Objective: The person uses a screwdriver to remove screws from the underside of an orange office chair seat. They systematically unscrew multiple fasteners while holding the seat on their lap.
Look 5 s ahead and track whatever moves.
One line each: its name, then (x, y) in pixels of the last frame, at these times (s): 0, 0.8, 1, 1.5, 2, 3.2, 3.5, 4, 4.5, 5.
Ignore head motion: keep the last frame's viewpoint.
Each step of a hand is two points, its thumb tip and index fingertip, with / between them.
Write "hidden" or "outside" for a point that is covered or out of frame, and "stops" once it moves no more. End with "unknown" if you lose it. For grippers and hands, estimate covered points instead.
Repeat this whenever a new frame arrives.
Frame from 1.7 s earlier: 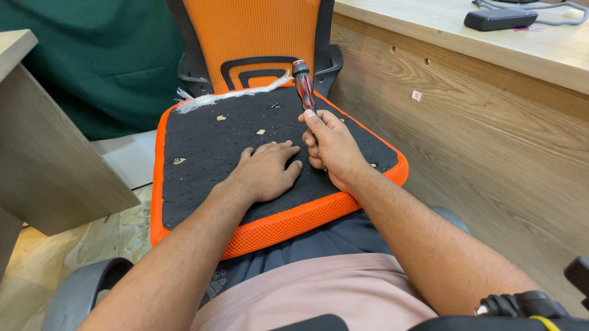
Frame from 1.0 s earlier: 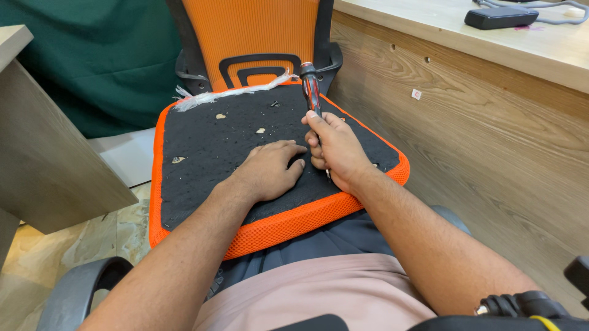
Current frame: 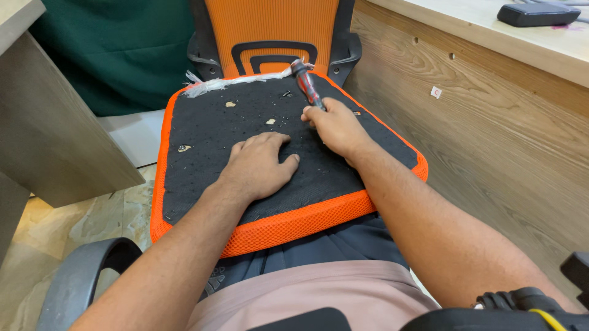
red and black screwdriver: (318, 104) (301, 137) (305, 135) (299, 139) (310, 140) (357, 125) (356, 127) (375, 113) (317, 130) (303, 141)
left hand: (295, 160)/(285, 139) (277, 164)/(268, 143) (270, 166)/(262, 145) (216, 152)/(208, 137) (175, 145)/(164, 134) (202, 151)/(162, 137) (192, 143)/(151, 128) (163, 153)/(124, 137) (185, 173)/(152, 159) (164, 136)/(143, 116)
right hand: (304, 108)/(305, 119) (288, 145)/(297, 144) (293, 144)/(301, 143) (289, 149)/(300, 132) (300, 150)/(314, 142) (346, 135)/(357, 122) (346, 136)/(355, 123) (363, 118)/(376, 108) (309, 138)/(323, 134) (295, 150)/(307, 139)

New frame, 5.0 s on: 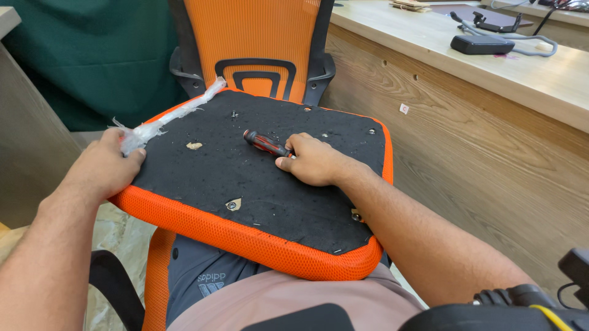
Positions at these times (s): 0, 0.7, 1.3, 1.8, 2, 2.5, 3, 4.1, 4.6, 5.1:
orange chair seat with black underside: (258, 171) (281, 165) (280, 161) (294, 169) (289, 169) stops
red and black screwdriver: (285, 154) (271, 159) (269, 159) (274, 136) (276, 139) (271, 144) (274, 139) (264, 147) (267, 141) (262, 98)
small dark screw: (234, 115) (234, 115) (234, 115) (234, 115) (234, 115) hidden hidden (235, 173) stops
left hand: (143, 151)/(120, 130) (174, 188)/(132, 170) (213, 159)/(193, 141) (220, 172)/(202, 163) (221, 159)/(206, 149) (239, 137)/(229, 129) (226, 164)/(235, 157) (230, 175)/(233, 170) (231, 177)/(236, 168) (234, 169)/(234, 167)
right hand: (277, 163)/(289, 152) (263, 167)/(273, 165) (260, 168)/(268, 159) (264, 142)/(273, 139) (264, 143)/(274, 138) (261, 151)/(268, 146) (264, 144)/(269, 143) (256, 154)/(264, 150) (258, 146)/(263, 144) (259, 104)/(252, 99)

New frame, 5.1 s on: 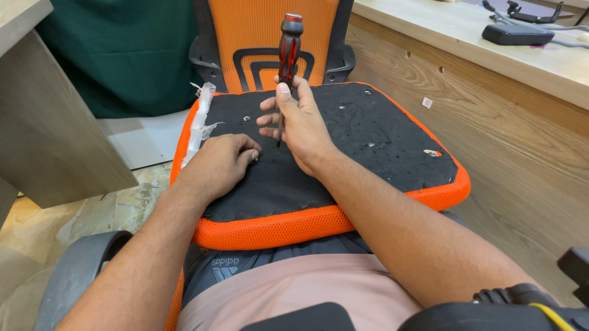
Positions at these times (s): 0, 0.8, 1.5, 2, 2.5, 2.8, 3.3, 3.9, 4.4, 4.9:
red and black screwdriver: (285, 81) (276, 90) (259, 105) (251, 104) (251, 105) (254, 102) (248, 105) (250, 106) (249, 106) (255, 107)
small dark screw: (257, 155) (268, 149) hidden hidden hidden hidden hidden hidden hidden hidden
left hand: (255, 153)/(256, 151) (263, 156)/(254, 156) (259, 159)/(251, 158) (256, 157)/(245, 157) (256, 155)/(247, 147) (257, 156)/(246, 153) (256, 157)/(244, 160) (256, 157)/(246, 158) stops
right hand: (283, 88)/(276, 83) (274, 91)/(278, 76) (253, 119)/(248, 106) (250, 129)/(245, 131) (253, 128)/(242, 131) (254, 127)/(247, 133) (246, 133)/(250, 135) (248, 131)/(244, 131) stops

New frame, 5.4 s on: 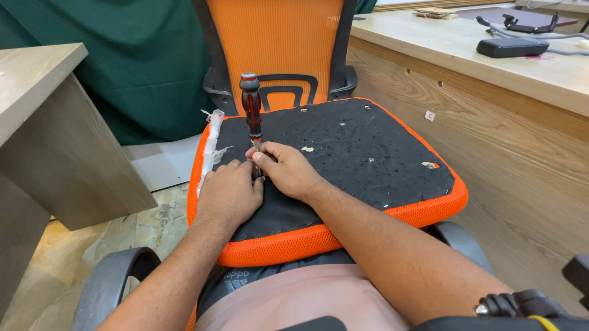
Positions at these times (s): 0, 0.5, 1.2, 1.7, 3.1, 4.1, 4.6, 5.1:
red and black screwdriver: (255, 134) (255, 133) (258, 133) (256, 133) (249, 134) (256, 131) (263, 133) (280, 122)
small dark screw: hidden hidden (260, 179) (263, 179) hidden (263, 178) (262, 180) (231, 199)
right hand: (255, 155)/(249, 157) (253, 157)/(248, 154) (257, 152)/(250, 155) (256, 154)/(252, 154) (253, 160)/(255, 158) (255, 159)/(256, 157) (254, 158)/(257, 156) (267, 148)/(271, 146)

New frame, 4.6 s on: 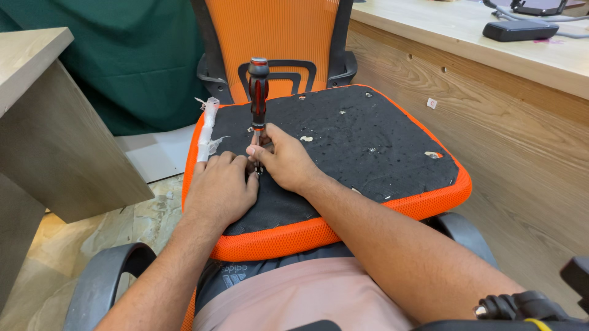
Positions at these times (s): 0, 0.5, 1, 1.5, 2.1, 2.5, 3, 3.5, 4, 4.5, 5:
orange chair seat with black underside: (315, 165) (309, 166) (302, 171) (283, 179) (314, 169) (303, 164) (276, 177) (279, 180) (271, 182) stops
red and black screwdriver: (258, 122) (275, 111) (360, 99) (341, 99) (342, 115) (370, 90) (367, 90) (358, 96) (342, 92) stops
small dark screw: (258, 171) (226, 192) stops
left hand: (254, 175)/(245, 168) (250, 175)/(242, 172) (245, 178)/(244, 178) (319, 175)/(303, 151) (325, 176)/(318, 153) (266, 158)/(258, 144) (327, 155)/(322, 138) (340, 168)/(345, 153) (339, 152)/(335, 147) stops
right hand: (249, 149)/(252, 146) (263, 138)/(267, 136) (352, 119)/(348, 119) (338, 120)/(333, 118) (340, 127)/(334, 128) (364, 103)/(360, 105) (359, 102)/(355, 103) (349, 112)/(346, 112) (334, 113)/(330, 108) (334, 113)/(332, 108) (337, 112)/(326, 106)

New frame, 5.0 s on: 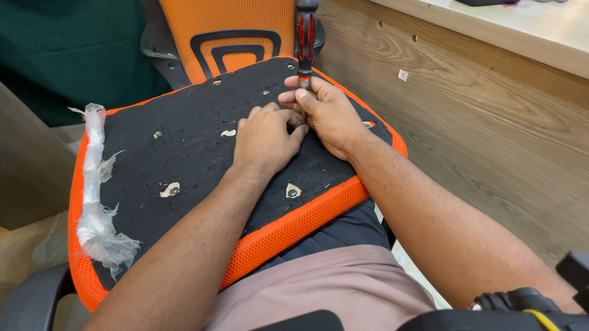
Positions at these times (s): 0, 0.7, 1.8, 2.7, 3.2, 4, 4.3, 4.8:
right hand: (300, 91)/(288, 85) (304, 85)/(297, 79) (292, 49)/(296, 75) (296, 42)/(296, 76) (311, 16)/(307, 63) (288, 18)/(301, 52) (282, 33)/(297, 61) (305, 50)/(289, 52)

